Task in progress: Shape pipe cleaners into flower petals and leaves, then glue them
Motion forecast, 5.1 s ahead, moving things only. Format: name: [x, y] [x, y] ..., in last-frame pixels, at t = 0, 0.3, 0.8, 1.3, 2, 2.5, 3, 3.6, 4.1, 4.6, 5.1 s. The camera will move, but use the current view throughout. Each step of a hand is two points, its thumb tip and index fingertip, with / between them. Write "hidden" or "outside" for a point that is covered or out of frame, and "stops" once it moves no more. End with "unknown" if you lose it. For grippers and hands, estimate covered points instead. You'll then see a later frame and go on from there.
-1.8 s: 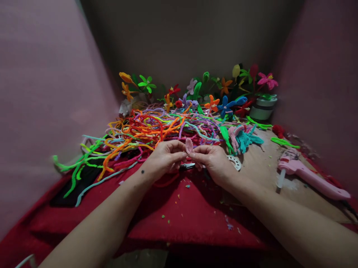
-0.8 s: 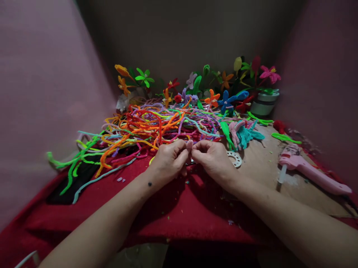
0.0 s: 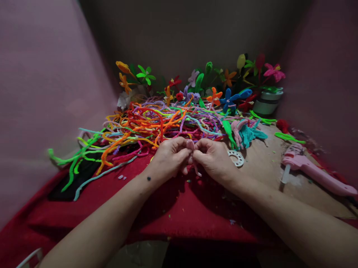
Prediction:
pink pipe cleaner petal: [191, 147] [189, 147] [190, 147] [190, 147] [195, 142] [195, 142] [197, 143] [205, 135] [205, 136] [207, 133] [207, 134]
left hand: [195, 149]/[194, 152] [195, 148]/[191, 149] [192, 147]/[192, 146] [193, 145]/[192, 147] [195, 147]/[191, 145] [194, 151]/[191, 151] [185, 151]/[184, 154] [207, 153]/[203, 159] [208, 157]/[202, 168] [206, 150]/[202, 164] [211, 157]/[205, 161]
right hand: [190, 150]/[195, 154] [191, 150]/[192, 153] [186, 151]/[194, 157] [187, 150]/[190, 158] [191, 146]/[193, 154] [191, 146]/[195, 154] [194, 147]/[200, 155] [199, 138]/[198, 140] [199, 139]/[199, 144] [202, 136]/[201, 140] [201, 137]/[200, 142]

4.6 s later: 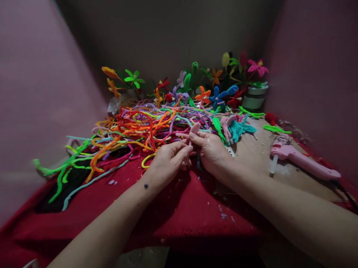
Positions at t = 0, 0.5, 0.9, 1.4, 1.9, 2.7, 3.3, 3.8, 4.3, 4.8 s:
pink pipe cleaner petal: [194, 131] [194, 131] [200, 126] [186, 136] [187, 136] [182, 148] [183, 148] [185, 139] [185, 140] [190, 136]
left hand: [194, 148]/[191, 162] [199, 154]/[193, 159] [200, 171]/[192, 174] [179, 146]/[179, 151] [168, 136]/[167, 143] [182, 146]/[183, 149] [181, 145]/[184, 146] [183, 143]/[182, 144] [181, 147]/[181, 150] [178, 142]/[178, 145]
right hand: [189, 134]/[189, 138] [188, 135]/[188, 140] [193, 130]/[193, 134] [182, 141]/[186, 148] [183, 140]/[188, 150] [182, 157]/[184, 159] [182, 158]/[183, 160] [184, 147]/[184, 148] [184, 148]/[186, 152] [186, 142]/[190, 145]

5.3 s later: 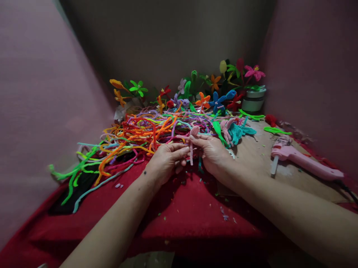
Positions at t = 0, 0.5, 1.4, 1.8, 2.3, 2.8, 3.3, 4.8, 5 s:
pink pipe cleaner petal: [194, 134] [193, 136] [191, 136] [183, 143] [183, 144] [182, 142] [182, 146] [185, 140] [185, 140]
left hand: [192, 149]/[192, 149] [195, 153]/[190, 157] [172, 139]/[172, 142] [187, 140]/[185, 143] [187, 141]/[187, 143] [186, 143]/[186, 142] [182, 139]/[181, 143] [189, 147]/[185, 147] [189, 148]/[186, 146]
right hand: [187, 138]/[187, 139] [186, 141]/[189, 140] [187, 141]/[190, 145] [183, 150]/[183, 151] [184, 151]/[183, 153] [185, 152]/[188, 156] [184, 153]/[186, 158] [188, 144]/[188, 150] [187, 145]/[188, 150]

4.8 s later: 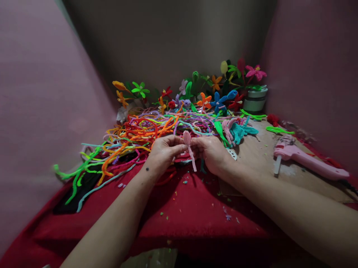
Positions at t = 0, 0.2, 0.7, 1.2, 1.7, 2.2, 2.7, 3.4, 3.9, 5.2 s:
pink pipe cleaner petal: [187, 140] [187, 139] [191, 138] [191, 146] [189, 139] [188, 142] [193, 139] [191, 140] [189, 142] [182, 155]
left hand: [191, 146]/[187, 146] [191, 147]/[188, 146] [185, 141]/[184, 141] [192, 147]/[191, 146] [191, 143]/[191, 145] [184, 139]/[186, 144] [181, 136]/[183, 141] [191, 145]/[189, 144] [188, 146]/[185, 145] [185, 151]/[184, 155]

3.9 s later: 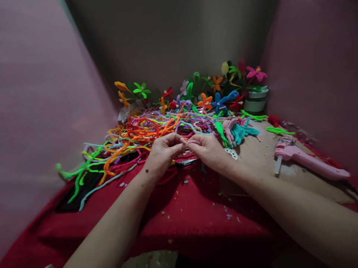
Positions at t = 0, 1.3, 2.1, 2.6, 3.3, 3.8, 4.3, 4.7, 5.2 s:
pink pipe cleaner petal: [190, 142] [183, 155] [189, 145] [186, 144] [189, 146] [184, 155] [188, 147] [189, 144] [193, 134]
left hand: [190, 146]/[187, 145] [186, 151]/[186, 155] [187, 150]/[187, 151] [186, 145]/[186, 149] [184, 149]/[190, 151] [189, 155]/[187, 161] [178, 156]/[184, 154] [178, 154]/[183, 152] [189, 145]/[186, 150]
right hand: [189, 144]/[186, 148] [189, 146]/[188, 152] [190, 144]/[192, 150] [190, 143]/[188, 149] [190, 145]/[195, 151] [190, 151]/[189, 156] [192, 147]/[195, 150] [192, 145]/[202, 147] [192, 137]/[192, 138]

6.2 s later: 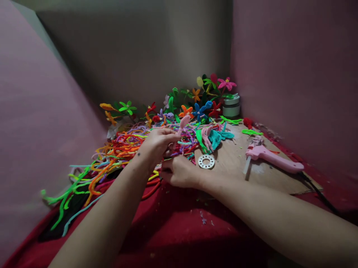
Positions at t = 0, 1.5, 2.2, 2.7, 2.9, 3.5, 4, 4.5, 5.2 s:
pink pipe cleaner petal: [184, 123] [198, 134] [198, 134] [198, 134] hidden hidden hidden hidden hidden
long pink pipe cleaner: hidden [159, 155] [175, 153] [173, 156] [172, 155] [175, 152] [178, 152] [179, 155] [172, 144]
left hand: [183, 137]/[178, 141] [157, 154]/[157, 154] [165, 168]/[166, 171] [164, 170]/[164, 174] [159, 168]/[160, 173] [158, 168]/[159, 171] [163, 171]/[164, 177] [163, 173]/[163, 180] [160, 167]/[162, 172]
right hand: [163, 173]/[164, 177] [164, 175]/[164, 178] [182, 138]/[182, 137] [184, 134]/[186, 131] [183, 133]/[185, 130] [189, 126]/[193, 126] [196, 121]/[198, 120] [196, 118]/[196, 117] [172, 136]/[175, 136]

